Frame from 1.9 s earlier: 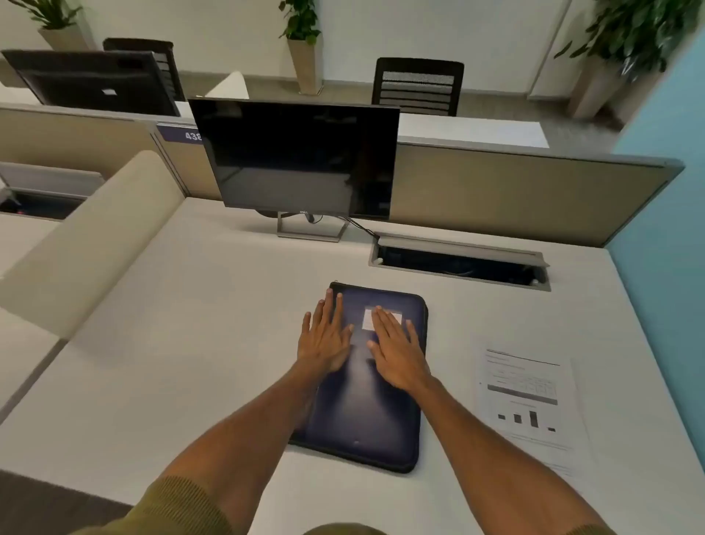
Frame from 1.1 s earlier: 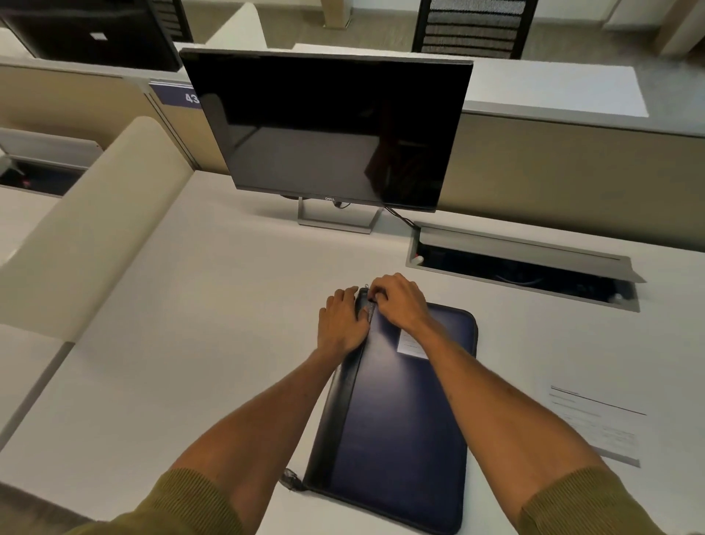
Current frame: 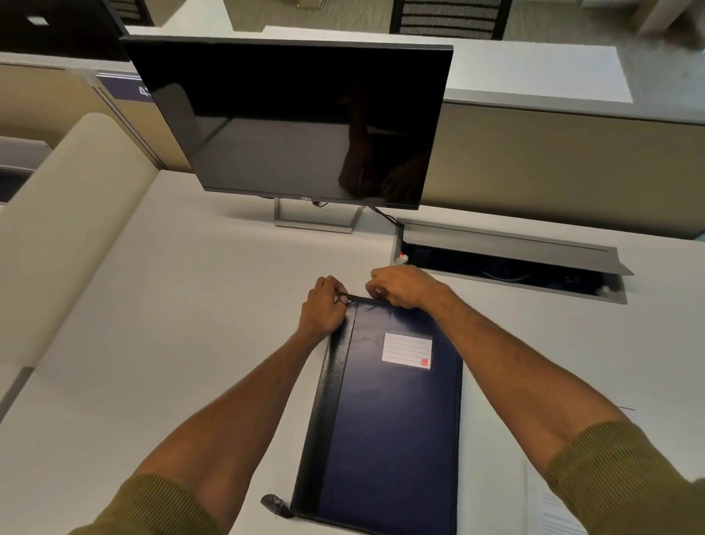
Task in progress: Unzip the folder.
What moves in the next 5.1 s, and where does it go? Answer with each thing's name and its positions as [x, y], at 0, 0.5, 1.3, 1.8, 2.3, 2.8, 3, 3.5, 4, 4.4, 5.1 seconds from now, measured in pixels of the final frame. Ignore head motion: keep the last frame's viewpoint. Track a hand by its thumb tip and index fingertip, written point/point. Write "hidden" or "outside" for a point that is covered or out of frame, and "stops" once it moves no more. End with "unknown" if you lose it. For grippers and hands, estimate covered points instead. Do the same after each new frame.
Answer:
left hand: [340, 298]/[341, 293] [348, 307]/[350, 302] [364, 309]/[366, 300] [447, 324]/[448, 315] [443, 316]/[441, 307] [448, 396]/[466, 377] [446, 400]/[467, 374] [448, 422]/[476, 391] outside/[465, 496] outside/[461, 501] outside
right hand: [386, 290]/[380, 296] [394, 302]/[387, 307] [467, 324]/[464, 325] [467, 323]/[466, 323] [469, 390]/[467, 389] [476, 411]/[472, 408] [474, 440]/[471, 437] outside outside outside outside

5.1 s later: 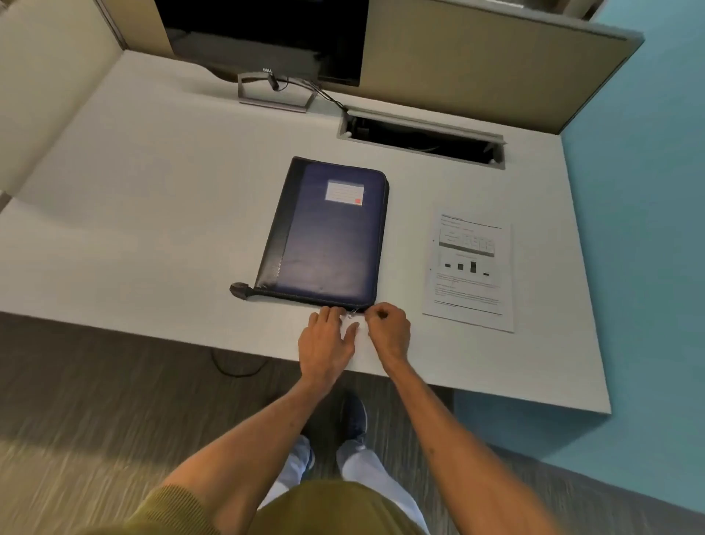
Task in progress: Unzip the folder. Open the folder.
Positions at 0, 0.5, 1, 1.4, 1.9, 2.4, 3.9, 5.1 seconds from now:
navy blue zippered folder: [326, 229] [331, 234] [336, 234] [333, 233] [326, 231] [328, 229] [285, 220] [275, 225]
left hand: [358, 321]/[345, 313] [355, 314]/[347, 312] [306, 308]/[300, 309] [254, 308]/[248, 310] [243, 305]/[236, 296] [271, 263]/[264, 248] [232, 154]/[232, 146] [216, 222]/[195, 200]
right hand: [375, 313]/[368, 314] [372, 302]/[370, 311] [380, 291]/[376, 306] [384, 286]/[378, 302] [390, 281]/[381, 302] [376, 270]/[383, 270] [241, 189]/[243, 191] [249, 258]/[250, 229]

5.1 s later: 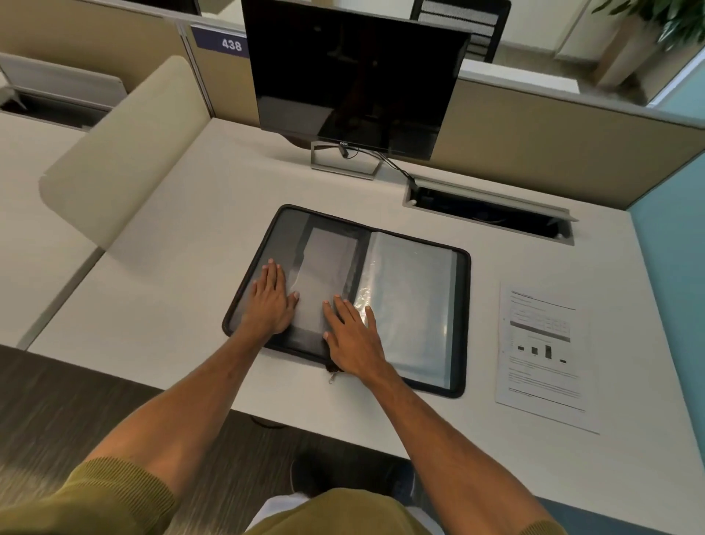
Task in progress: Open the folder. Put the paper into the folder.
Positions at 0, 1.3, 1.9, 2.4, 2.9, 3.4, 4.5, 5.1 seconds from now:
printed paper with bar chart: [544, 352] [546, 356] [548, 340] [600, 289] [572, 296] [500, 305] [458, 283] [443, 264]
left hand: [296, 291]/[277, 266] [529, 340]/[510, 321] [531, 322]/[521, 312] [581, 279]/[582, 265] [556, 296]/[550, 286] [456, 301]/[446, 289] [355, 276]/[350, 285] [339, 263]/[328, 241]
right hand: [327, 331]/[329, 300] [603, 370]/[613, 365] [610, 348]/[603, 345] [648, 310]/[652, 303] [618, 318]/[618, 312] [547, 317]/[540, 313] [496, 292]/[490, 290] [477, 271]/[471, 270]

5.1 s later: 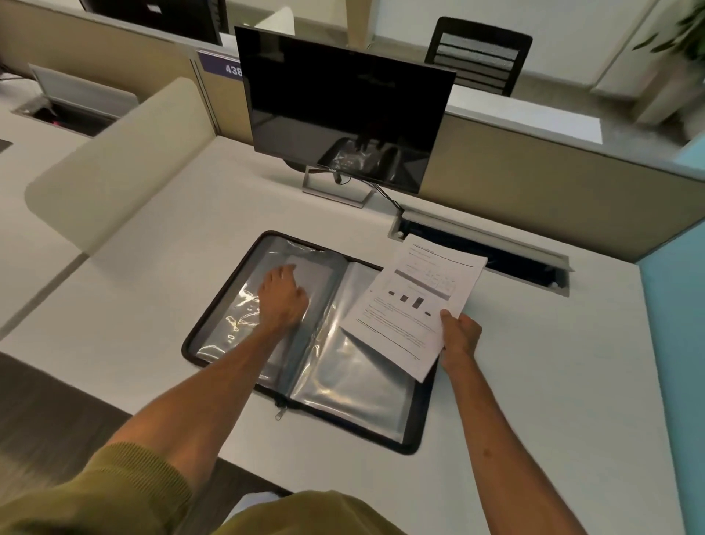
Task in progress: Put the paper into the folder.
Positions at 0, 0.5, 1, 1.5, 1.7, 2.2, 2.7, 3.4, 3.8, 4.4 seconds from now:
printed paper with bar chart: [414, 302] [420, 313] [466, 268] [462, 208] [444, 191] [407, 193] [420, 206] [419, 221] [414, 234] [419, 235]
left hand: [299, 292]/[292, 268] [356, 278]/[367, 260] [379, 289]/[384, 271] [378, 286]/[385, 269] [388, 283]/[391, 277] [389, 286]/[401, 269] [392, 279]/[397, 271] [393, 271]/[394, 272] [384, 275]/[390, 268] [364, 262]/[363, 258]
right hand: [444, 314]/[440, 312] [457, 303]/[453, 309] [503, 275]/[497, 282] [496, 224]/[488, 226] [475, 209]/[469, 208] [436, 212]/[430, 210] [443, 229]/[438, 230] [444, 237]/[440, 239] [439, 247]/[438, 251] [442, 251]/[443, 252]

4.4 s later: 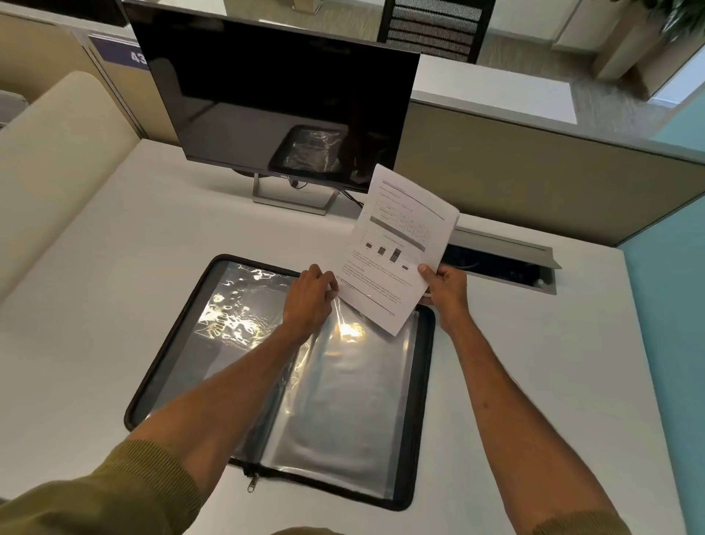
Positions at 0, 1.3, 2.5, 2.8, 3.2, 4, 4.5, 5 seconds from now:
printed paper with bar chart: [392, 252] [382, 283] [370, 319] [370, 319] [363, 343] [348, 386] [342, 399] [345, 398]
left hand: [333, 289]/[331, 284] [358, 309]/[356, 294] [360, 311]/[356, 295] [362, 308]/[356, 295] [363, 305]/[356, 301] [360, 306]/[359, 293] [362, 297]/[356, 298] [352, 306]/[363, 292]
right hand: [420, 270]/[421, 267] [412, 287]/[411, 285] [416, 285]/[413, 285] [412, 269]/[412, 258] [399, 283]/[395, 272] [375, 315]/[376, 311] [385, 316]/[380, 313] [386, 315]/[383, 310]

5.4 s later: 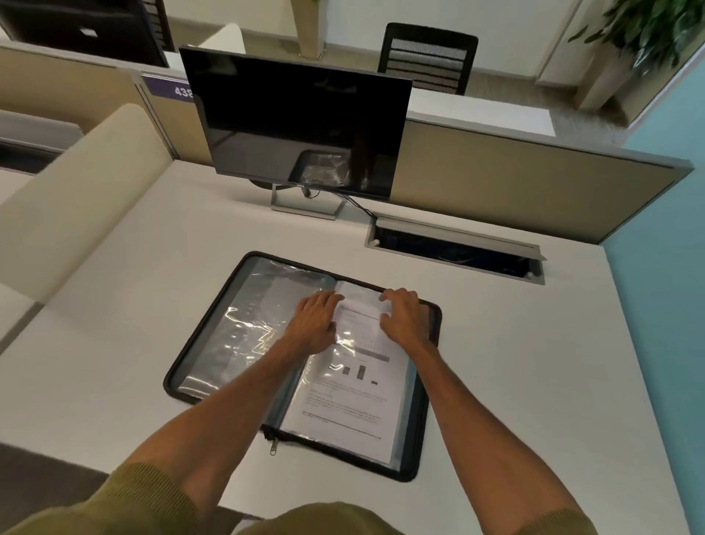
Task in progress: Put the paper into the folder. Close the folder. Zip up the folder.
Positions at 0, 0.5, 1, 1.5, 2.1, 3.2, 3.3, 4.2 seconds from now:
navy blue zippered folder: [307, 355] [307, 355] [309, 354] [299, 356] [333, 378] [377, 375] [378, 370] [378, 356]
left hand: [332, 321]/[341, 291] [251, 347]/[245, 325] [206, 349]/[183, 334] [191, 339]/[177, 318] [281, 324]/[273, 314] [352, 444]/[366, 393] [357, 440]/[368, 390] [291, 420]/[314, 376]
right hand: [387, 317]/[383, 298] [328, 360]/[323, 343] [275, 366]/[274, 349] [263, 375]/[265, 355] [286, 357]/[285, 344] [427, 434]/[438, 430] [430, 427]/[440, 422] [375, 410]/[389, 375]

